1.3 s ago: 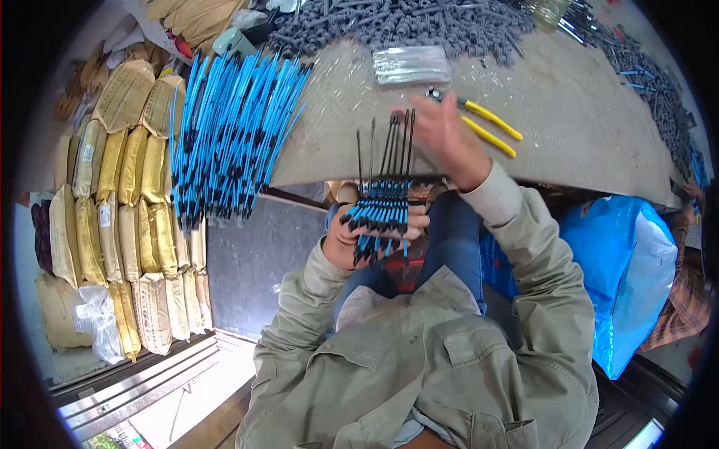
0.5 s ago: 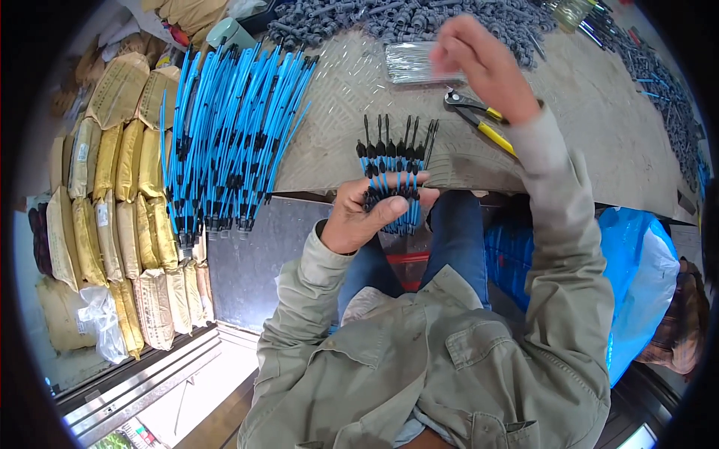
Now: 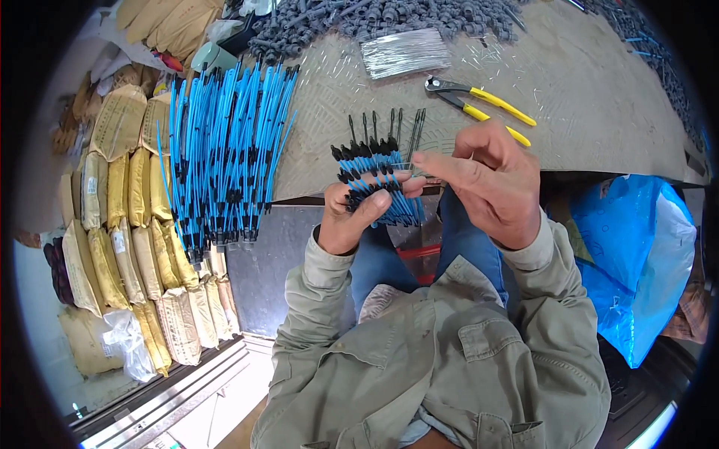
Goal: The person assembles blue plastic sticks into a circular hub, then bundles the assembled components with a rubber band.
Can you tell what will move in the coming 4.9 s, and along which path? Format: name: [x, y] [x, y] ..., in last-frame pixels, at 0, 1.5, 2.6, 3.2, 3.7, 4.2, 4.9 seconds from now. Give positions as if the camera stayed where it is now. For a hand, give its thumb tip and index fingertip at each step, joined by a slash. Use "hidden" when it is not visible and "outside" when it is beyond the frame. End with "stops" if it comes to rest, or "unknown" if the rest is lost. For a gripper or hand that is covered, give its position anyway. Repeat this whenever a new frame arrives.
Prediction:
thin metal wire: [402, 165] [378, 170] [375, 180] [364, 178] [359, 182] [364, 183] [388, 154]
left hand: [387, 194]/[404, 173] [354, 203]/[401, 179] [351, 186]/[390, 181] [326, 215]/[396, 182] [310, 224]/[388, 189] [326, 220]/[384, 176] [407, 190]/[410, 178]
right hand: [450, 171]/[424, 156] [425, 170]/[405, 158] [411, 177]/[407, 163] [420, 186]/[391, 170] [414, 191]/[385, 170] [418, 197]/[392, 174] [406, 32]/[405, 29]

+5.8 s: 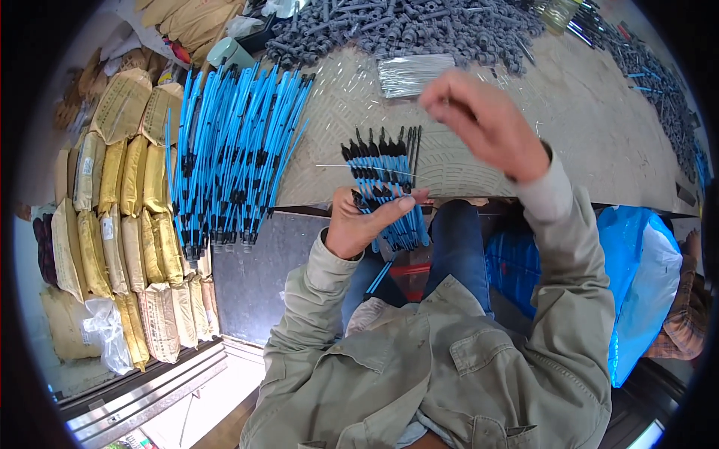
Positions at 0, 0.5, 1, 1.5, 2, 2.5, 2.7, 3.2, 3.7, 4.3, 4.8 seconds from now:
thin metal wire: [366, 169] [365, 170] [366, 170] [367, 171] [369, 175] [369, 177] [373, 181] [372, 183] [374, 184] [373, 187] [372, 197]
thin metal wire: [425, 103] [412, 138] [407, 139] [409, 138] [407, 144] [410, 146] [410, 150] [395, 152] [392, 153] [378, 151] [374, 160]
left hand: [407, 203]/[408, 200] [408, 202]/[414, 192] [408, 204]/[411, 197] [410, 206]/[411, 198] [412, 208]/[417, 197] [409, 212]/[412, 202] [409, 214]/[413, 204] [408, 215]/[415, 197] [408, 216]/[416, 200] [407, 217]/[416, 199] [407, 223]/[415, 202]
right hand: [436, 108]/[433, 100] [446, 146]/[432, 133] [443, 146]/[427, 134] [445, 151]/[431, 140] [427, 159]/[411, 141] [418, 159]/[399, 148] [416, 160]/[399, 148] [404, 172]/[392, 154] [402, 162]/[396, 148] [385, 161]/[379, 145] [378, 174]/[370, 151]

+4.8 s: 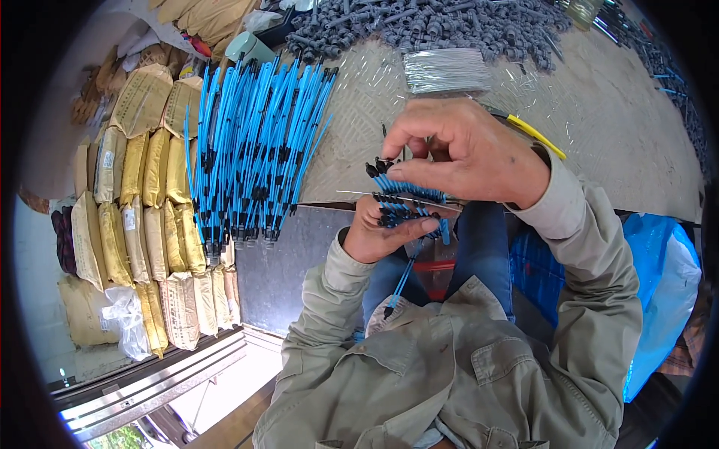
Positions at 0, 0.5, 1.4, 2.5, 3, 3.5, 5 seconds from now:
bunch of blue ribs with black joints: [409, 198] [400, 210] [414, 196] [414, 221] [417, 220] [423, 219] [415, 234]
thin metal wire: [398, 199] [393, 210] [405, 207] [397, 243] [401, 233] [411, 266] [395, 285]
thin metal wire: [400, 162] [393, 177] [408, 169] [405, 227] [404, 225] [421, 251] [405, 272]
thin metal wire: hidden hidden hidden hidden hidden [447, 69] [446, 134]
left hand: [433, 226]/[441, 205] [420, 244]/[430, 222] [432, 234]/[445, 213] [389, 283]/[403, 234] [388, 250]/[412, 188] [399, 213]/[436, 181] [394, 213]/[436, 181]
right hand: [404, 177]/[395, 152] [395, 197]/[389, 177] [464, 183]/[448, 141] [425, 192]/[403, 158] [422, 168]/[406, 136] [451, 60]/[453, 60] [476, 144]/[465, 136]

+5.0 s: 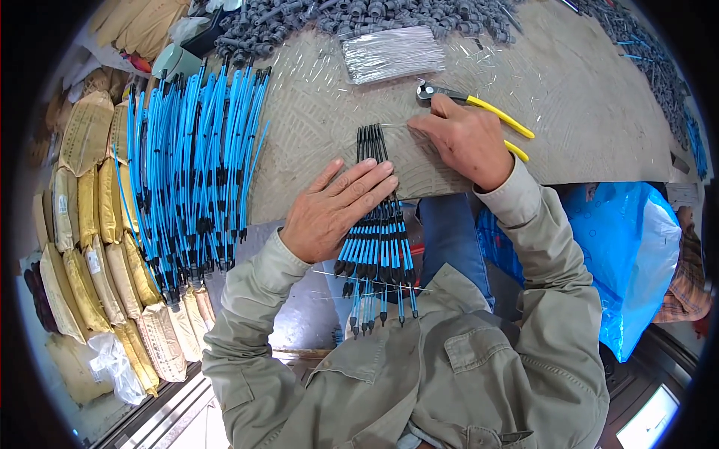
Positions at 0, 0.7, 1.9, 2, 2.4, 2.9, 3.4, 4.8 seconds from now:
bunch of blue ribs with black joints: [377, 238] [386, 235] [391, 234] [392, 234] [387, 236] [386, 240] [385, 240] [380, 245]
thin metal wire: [365, 295] [372, 290] [383, 284] [384, 284] [373, 290] [374, 294] [373, 296] hidden
thin metal wire: [373, 281] [380, 271] [403, 266] [405, 265] [383, 271] [380, 277] [386, 278] hidden
thin metal wire: [398, 123] [395, 120] [391, 120] [391, 121] [389, 124] [382, 125] [377, 125] hidden
right hand: [433, 130]/[420, 123] [429, 114]/[413, 112] [418, 113]/[407, 112] [419, 117]/[409, 114] [417, 128]/[407, 123] [411, 123]/[401, 119] [404, 124]/[397, 119] [401, 264]/[396, 254]

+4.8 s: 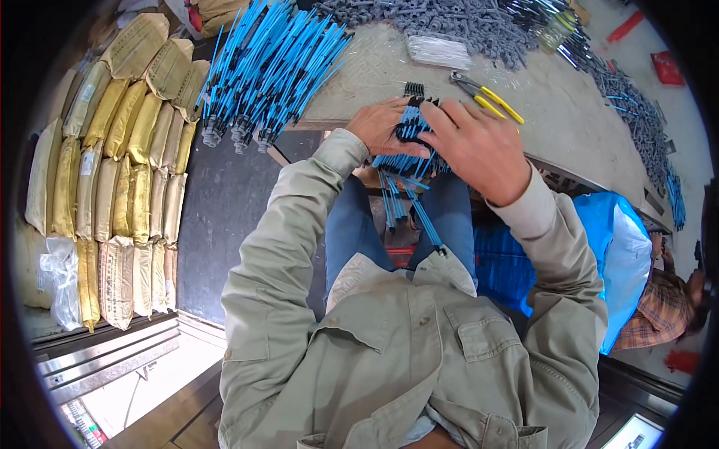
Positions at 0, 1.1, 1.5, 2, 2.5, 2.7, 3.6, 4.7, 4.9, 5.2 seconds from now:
bunch of blue ribs with black joints: [409, 152] [414, 131] [412, 128] [463, 183] [464, 205] [463, 204] [455, 200] [466, 206] stops
thin metal wire: hidden [424, 92] [423, 92] [446, 134] [465, 175] [467, 171] [464, 166] [480, 175] stops
grey plastic circular hub: hidden hidden hidden hidden hidden [385, 35] [424, 143] [450, 161] stops
left hand: [422, 159]/[420, 117] [428, 144]/[416, 111] [422, 145]/[412, 112] [464, 217]/[467, 205] [412, 108]/[417, 102] [388, 35]/[388, 31] [421, 130]/[429, 134] [449, 175]/[445, 153] [448, 182]/[442, 152] [448, 183]/[448, 150]
right hand: [436, 137]/[437, 121] [465, 93]/[466, 77] [404, 122]/[394, 105] [463, 158]/[450, 149] [455, 194]/[444, 188] [454, 192]/[443, 189] [446, 197]/[437, 189] [455, 198]/[446, 187] stops

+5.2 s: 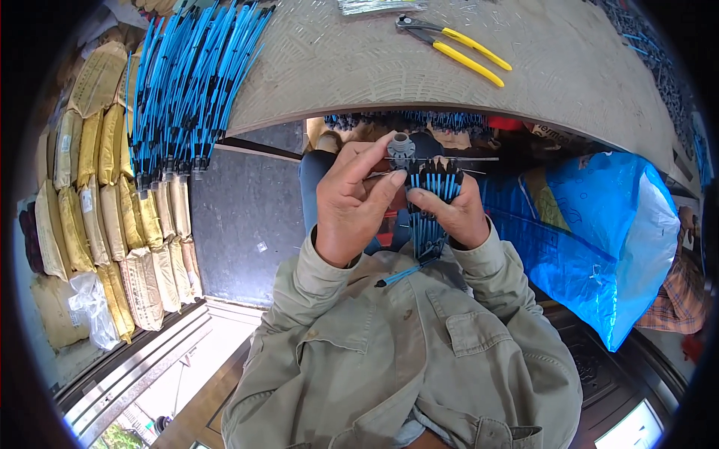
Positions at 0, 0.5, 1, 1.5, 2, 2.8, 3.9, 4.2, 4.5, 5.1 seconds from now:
bunch of blue ribs with black joints: [431, 202] [430, 210] [430, 212] [421, 204] [424, 204] [430, 206] [426, 217] [433, 212] [427, 214] [420, 209]
thin metal wire: [449, 158] [448, 172] [446, 168] [430, 172] [435, 170] [447, 165] [457, 171] [463, 173] [424, 185] [420, 169]
grey plastic circular hub: [401, 148] [404, 158] [396, 161] [384, 157] [386, 154] [395, 155] [394, 172] [410, 180] [403, 177] [385, 168]
left hand: [398, 180]/[391, 136] [391, 187]/[394, 146] [403, 191]/[391, 148] [390, 176]/[379, 145] [393, 174]/[379, 141] [401, 177]/[389, 144] [399, 189]/[390, 159] [416, 201]/[400, 163] [411, 198]/[398, 161] [387, 188]/[382, 155]
right hand: [410, 195]/[410, 179] [410, 203]/[408, 188] [413, 202]/[405, 190] [404, 201]/[402, 184] [407, 211]/[411, 183] [413, 206]/[411, 180] [424, 192]/[417, 155] [474, 181]/[459, 154] [449, 187]/[437, 169] [416, 195]/[430, 144]

